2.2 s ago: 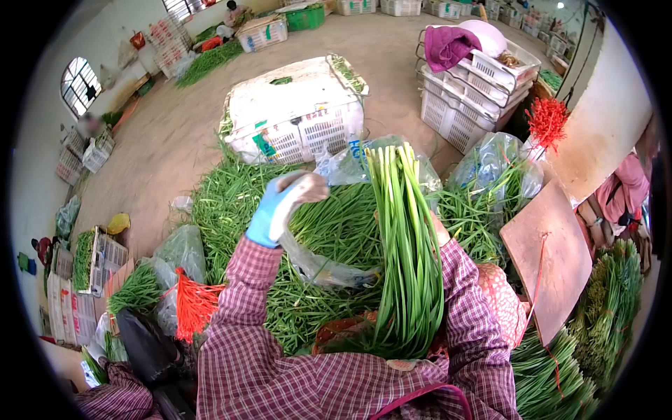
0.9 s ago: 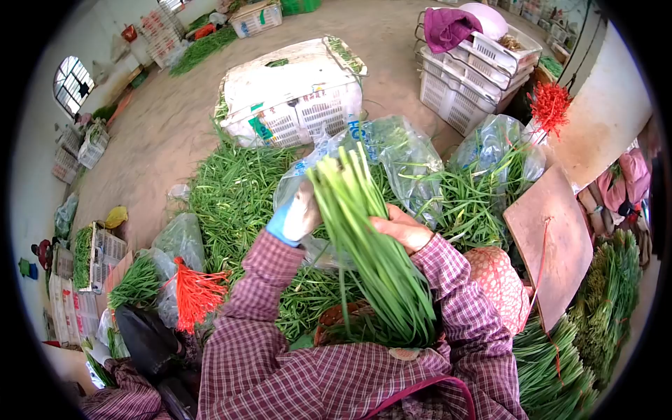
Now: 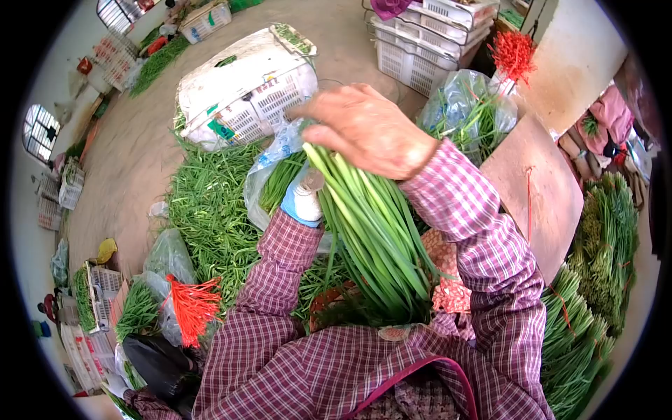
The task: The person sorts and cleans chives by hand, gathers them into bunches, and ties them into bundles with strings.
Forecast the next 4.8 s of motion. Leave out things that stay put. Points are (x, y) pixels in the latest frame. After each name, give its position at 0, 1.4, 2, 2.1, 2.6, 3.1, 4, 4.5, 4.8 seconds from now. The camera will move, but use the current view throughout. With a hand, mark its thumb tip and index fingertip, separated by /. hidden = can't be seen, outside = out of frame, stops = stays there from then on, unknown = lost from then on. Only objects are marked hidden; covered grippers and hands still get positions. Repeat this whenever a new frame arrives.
bunch of green chives: (370, 226) (332, 119) (558, 124) (624, 155) (566, 200) (539, 171) (545, 191) stops
clear plastic bag with blue lettering: (281, 178) (281, 178) (281, 178) (281, 178) (281, 178) (336, 167) (315, 172) (317, 173) (321, 170)
left hand: (317, 169)/(334, 140) (464, 160)/(470, 147) (495, 82)/(484, 21) (540, 105)/(546, 35) (543, 180)/(544, 164) (308, 221)/(305, 215) (282, 208)/(265, 197) (276, 199)/(263, 187) (280, 204)/(266, 187)
right hand: (309, 129)/(297, 87) (340, 142)/(352, 98) (485, 102)/(530, 49) (547, 106)/(594, 75) (558, 205)/(565, 180) (533, 189)/(547, 159) (344, 256)/(344, 252) (336, 257)/(340, 250) (337, 263)/(341, 255)

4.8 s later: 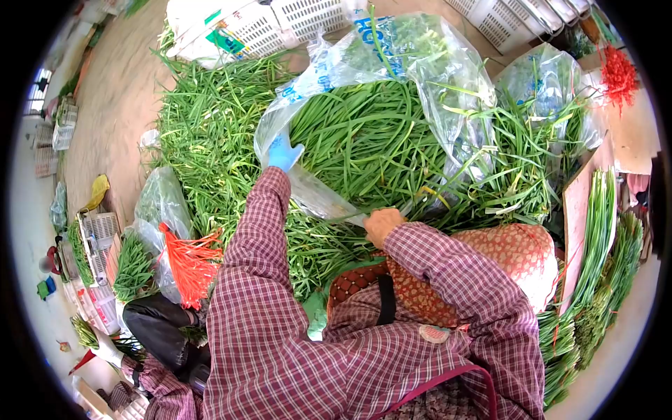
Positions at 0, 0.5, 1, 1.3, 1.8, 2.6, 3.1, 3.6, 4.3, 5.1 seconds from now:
bunch of green chives: hidden hidden hidden hidden hidden (330, 127) (377, 130) (382, 146) (387, 129) (553, 218)
clear plastic bag with blue lettering: (373, 121) (389, 117) (397, 120) (397, 119) (397, 117) (489, 186) stops
left hand: (301, 147)/(284, 121) (305, 146)/(286, 118) (305, 145)/(281, 114) (311, 156)/(286, 129) (307, 152)/(281, 123) (317, 169)/(319, 174) (386, 211)/(353, 174) (348, 197)/(349, 191) (369, 181)/(370, 176) (385, 175)/(379, 163)
right hand: (369, 241)/(375, 228) (372, 233)/(372, 230) (364, 234)/(368, 222) (367, 237)/(372, 226) (368, 228)/(369, 223) (344, 177)/(341, 182) (357, 184)/(356, 174) (388, 172)/(374, 170) (388, 176)/(380, 169) (556, 321)/(542, 292)

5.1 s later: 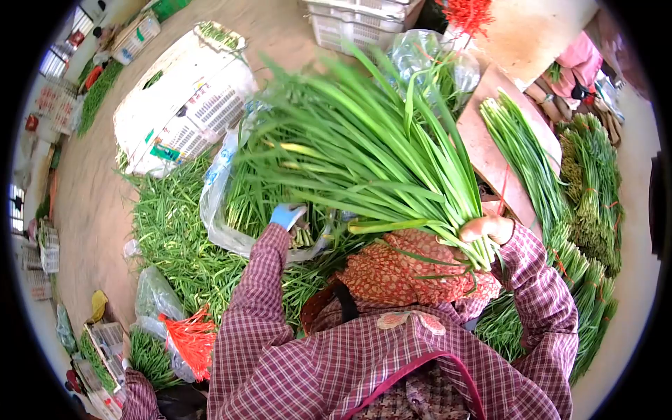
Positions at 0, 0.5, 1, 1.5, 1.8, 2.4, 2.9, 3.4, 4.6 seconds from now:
bunch of green chives: (388, 163) (358, 322) (371, 293) (339, 262) (327, 231) (351, 220) (323, 204) (290, 189) (310, 196)
left hand: (305, 211)/(301, 205) (404, 403)/(482, 303) (342, 316)/(364, 288) (314, 280)/(361, 274) (305, 249)/(334, 233) (368, 278)/(359, 249) (334, 255)/(322, 223) (292, 237)/(263, 193) (287, 232)/(288, 176)
right hand: (460, 237)/(434, 223) (405, 332)/(368, 303) (409, 287)/(377, 248) (361, 182)/(344, 140) (387, 209)/(381, 169) (351, 209)/(363, 177) (374, 176)/(388, 153) (475, 126)/(479, 123) (354, 178)/(377, 154)

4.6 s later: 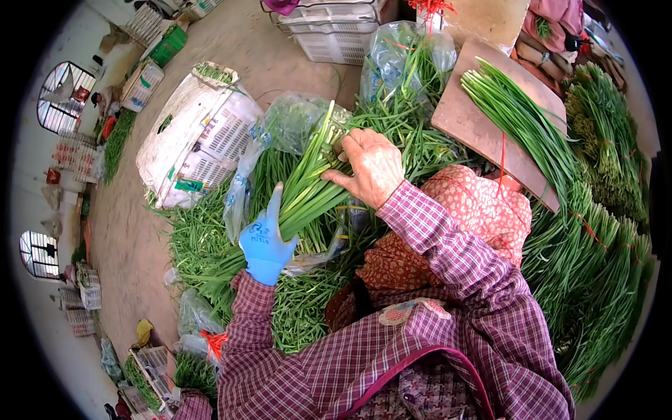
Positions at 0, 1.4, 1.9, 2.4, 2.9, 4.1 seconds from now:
bunch of green chives: (302, 199) (296, 206) (301, 210) (295, 208) (304, 215) (305, 211)
left hand: (289, 235)/(277, 186) (278, 239)/(268, 192) (291, 240)/(280, 189) (280, 245)/(266, 199) (300, 239)/(286, 191) (291, 246)/(278, 200)
right hand: (331, 177)/(346, 151) (333, 177)/(327, 167) (329, 181)/(324, 175) (406, 118)/(403, 110) (319, 202)/(319, 195) (339, 185)/(349, 162)

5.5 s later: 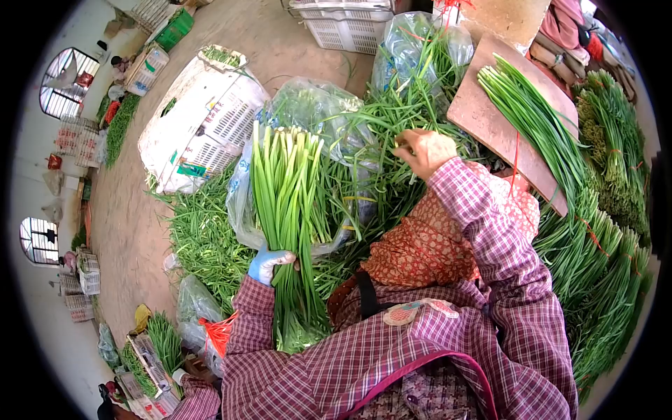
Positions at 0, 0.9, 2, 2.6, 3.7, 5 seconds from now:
bunch of green chives: (288, 215) (311, 227) (320, 238) (287, 248) (314, 250) (297, 243)
left hand: (287, 252)/(295, 236) (311, 281)/(329, 262) (307, 292)/(333, 277) (278, 301)/(302, 291) (303, 299)/(320, 290) (289, 291)/(315, 280)
right hand: (396, 151)/(405, 144) (376, 120)/(381, 107) (407, 88)/(407, 88) (496, 89)/(501, 89) (417, 101)/(413, 95) (425, 86)/(425, 81)

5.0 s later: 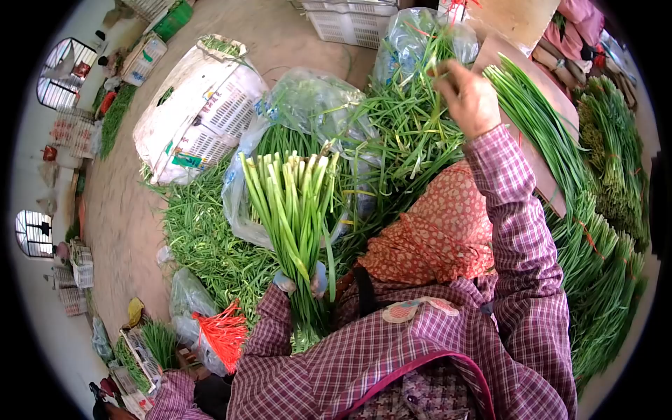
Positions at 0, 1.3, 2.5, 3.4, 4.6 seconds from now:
bunch of green chives: (296, 236) (293, 229) (292, 219) (298, 224) (294, 231)
left hand: (287, 286)/(314, 275) (282, 283)/(314, 272) (286, 248)/(321, 260) (288, 256)/(319, 280) (280, 272)/(315, 247)
right hand: (433, 80)/(433, 75) (357, 111)/(351, 105) (340, 165)/(345, 153) (336, 164)/(335, 146) (361, 157)/(369, 153)

